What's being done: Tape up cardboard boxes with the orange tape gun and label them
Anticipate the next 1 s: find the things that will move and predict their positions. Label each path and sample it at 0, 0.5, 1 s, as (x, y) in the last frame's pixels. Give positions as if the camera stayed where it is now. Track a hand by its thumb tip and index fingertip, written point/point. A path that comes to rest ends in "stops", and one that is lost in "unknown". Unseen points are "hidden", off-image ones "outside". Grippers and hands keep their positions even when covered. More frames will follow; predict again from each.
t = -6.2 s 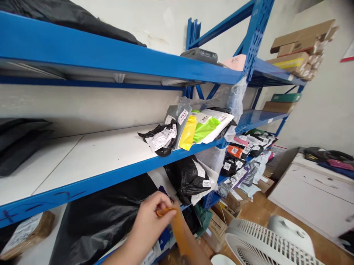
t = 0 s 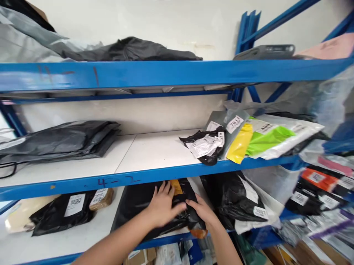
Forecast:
black plastic mailer parcel: (152, 210) (144, 214) (159, 212)
left hand: (182, 207)/(174, 187) (161, 242)/(173, 204) (179, 186)/(176, 179)
right hand: (185, 199)/(183, 194) (178, 210)/(175, 200) (185, 207)/(184, 198)

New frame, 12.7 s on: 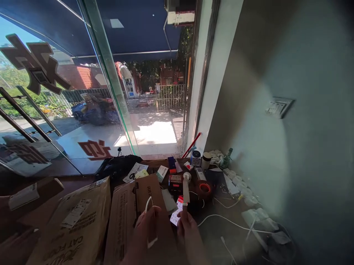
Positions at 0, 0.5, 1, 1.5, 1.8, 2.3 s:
white phone with cable: (150, 223) (140, 205) stops
knife: (186, 197) (183, 206) (180, 215) (176, 226) (174, 223) (169, 218)
left hand: (157, 205)/(158, 209) (132, 198)/(135, 195) (131, 199)/(134, 196) (132, 196)/(135, 194) (131, 196)/(134, 194) (125, 195)/(132, 193)

